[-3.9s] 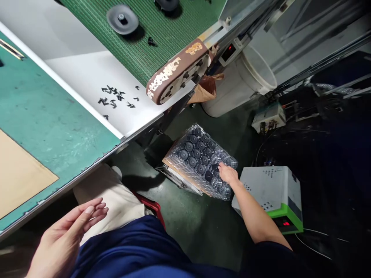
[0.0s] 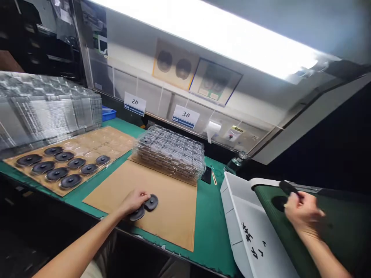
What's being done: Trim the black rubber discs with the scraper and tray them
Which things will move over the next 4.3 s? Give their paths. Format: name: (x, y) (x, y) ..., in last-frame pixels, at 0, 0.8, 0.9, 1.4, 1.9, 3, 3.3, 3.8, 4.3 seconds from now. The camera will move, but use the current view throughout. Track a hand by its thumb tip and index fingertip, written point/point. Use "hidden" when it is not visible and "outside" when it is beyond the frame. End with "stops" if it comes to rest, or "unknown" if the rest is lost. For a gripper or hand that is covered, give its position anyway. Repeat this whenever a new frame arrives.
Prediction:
black rubber disc: (137, 214) (139, 218) (140, 215) (123, 224) outside outside outside outside outside
black rubber disc: (151, 202) (152, 210) (151, 206) (134, 200) (137, 199) stops
black rubber disc: (280, 203) (154, 191) stops
black rubber disc: (288, 188) (168, 184) stops
cream-colored scraper: hidden (169, 213) (162, 223) (153, 234) outside outside outside outside outside
left hand: (154, 194)/(146, 200) (150, 200)/(148, 200) (149, 199)/(147, 199) (127, 199)/(130, 199) outside/(130, 264) outside/(122, 263) outside/(122, 268) outside/(119, 275) (102, 276)/(118, 272)
right hand: (289, 191)/(293, 189) (165, 198)/(167, 203) (161, 205)/(161, 214) (154, 219)/(152, 228) (131, 273)/outside outside outside outside outside

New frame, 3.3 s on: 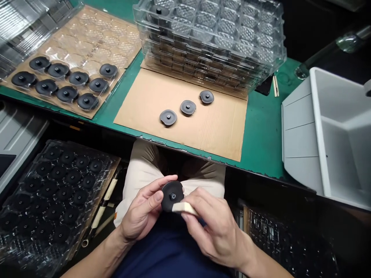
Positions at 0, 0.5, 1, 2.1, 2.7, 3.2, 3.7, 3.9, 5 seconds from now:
black rubber disc: (173, 196) (166, 197) (165, 195) (168, 205) (157, 187) (165, 195) (165, 195) (162, 203) (152, 182)
cream-colored scraper: (184, 208) (181, 200) (178, 195) (169, 193) (174, 188) (173, 187) (167, 187) (150, 202) (162, 194)
left hand: (163, 190)/(174, 176) (159, 185)/(173, 180) (158, 184)/(172, 178) (164, 183)/(178, 200) (150, 176)/(165, 173) (159, 181)/(173, 181) (160, 178)/(172, 185) (158, 180)/(169, 181) (146, 188)/(149, 167)
right hand: (190, 206)/(183, 205) (184, 203)/(182, 206) (182, 202)/(178, 203) (174, 203)/(166, 194) (177, 192)/(174, 190) (177, 196)/(172, 190) (173, 194)/(168, 189) (163, 199)/(156, 193) (167, 190)/(168, 195)

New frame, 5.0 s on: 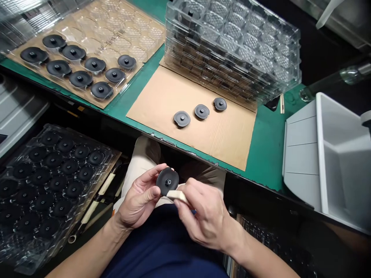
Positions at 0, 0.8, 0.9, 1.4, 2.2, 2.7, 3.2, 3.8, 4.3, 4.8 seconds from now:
black rubber disc: (168, 181) (170, 200) (170, 205) (171, 179) (170, 190) (179, 188) (193, 196) (198, 194) (202, 180) (197, 177)
cream-colored scraper: (177, 195) (177, 189) (171, 196) (173, 185) (181, 183) (229, 135) stops
left hand: (162, 187)/(164, 166) (166, 183)/(178, 187) (168, 183)/(179, 195) (172, 196)/(166, 168) (164, 193)/(168, 166) (180, 183)/(185, 173) (205, 188)/(202, 186) (204, 178)/(204, 179) (181, 159)/(199, 163) (177, 159)/(195, 161)
right hand: (183, 192)/(183, 197) (182, 194)/(180, 191) (177, 201)/(171, 192) (177, 195)/(176, 200) (185, 187)/(182, 186) (227, 136)/(229, 144) stops

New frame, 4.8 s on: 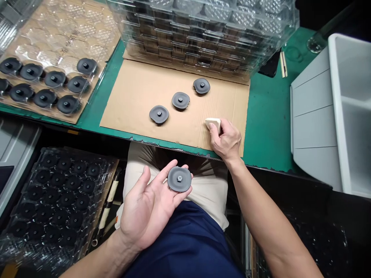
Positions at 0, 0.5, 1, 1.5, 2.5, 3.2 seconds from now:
black rubber disc: (179, 179) (175, 180) (173, 181) (178, 187) (173, 201) (165, 202)
cream-colored scraper: (213, 124) (212, 124) (212, 123) (212, 123) (186, 159) (187, 194)
left hand: (151, 165)/(178, 161) (146, 166)/(173, 160) (175, 193)/(171, 161) (181, 195)/(170, 166) (177, 220)/(172, 184) (171, 223)/(164, 184)
right hand: (212, 124)/(215, 131) (211, 125)/(215, 131) (211, 124)/(215, 131) (211, 124)/(215, 131) (186, 164)/(182, 164) (194, 205)/(188, 208)

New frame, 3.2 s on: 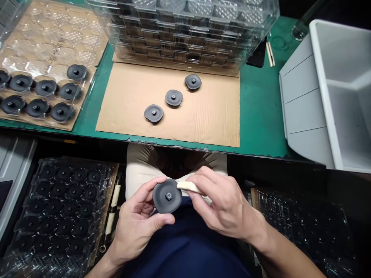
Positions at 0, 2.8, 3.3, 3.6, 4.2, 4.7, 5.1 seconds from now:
black rubber disc: (154, 114) (154, 114) (152, 115) (173, 173) (171, 187) (163, 192) (161, 192)
cream-colored scraper: (188, 186) (208, 122) (207, 117) (192, 177) (182, 217) (185, 181) (180, 204)
left hand: (175, 216)/(165, 179) (78, 186)/(88, 180) (161, 120)/(151, 101) (175, 189)/(176, 149) (177, 210)/(169, 168) (166, 209)/(161, 171) (148, 196)/(158, 173)
right hand: (196, 195)/(191, 200) (206, 119)/(204, 116) (214, 115)/(209, 109) (189, 163)/(186, 173) (181, 198)/(178, 209) (193, 190)/(183, 184) (187, 206)/(181, 207)

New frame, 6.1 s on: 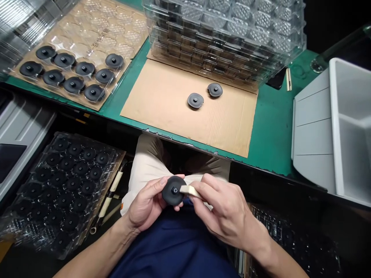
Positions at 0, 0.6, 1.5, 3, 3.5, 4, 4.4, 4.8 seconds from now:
black rubber disc: (174, 191) (176, 187) (174, 186) (165, 172) (165, 175) (162, 175) (164, 186) (166, 176)
cream-colored scraper: (190, 191) (190, 190) (182, 179) (177, 177) (173, 177) (176, 173) (170, 177) (177, 173)
left hand: (168, 176)/(183, 177) (166, 176)/(181, 174) (165, 173)/(180, 177) (151, 172)/(157, 157) (151, 181)/(157, 159) (154, 180)/(156, 160) (155, 174)/(171, 170) (158, 179)/(162, 160)
right hand: (196, 195)/(192, 198) (195, 196)/(193, 200) (187, 189)/(181, 182) (180, 177)/(184, 187) (174, 180)/(179, 188) (181, 180)/(182, 190) (175, 182)/(177, 180) (179, 178)/(183, 186)

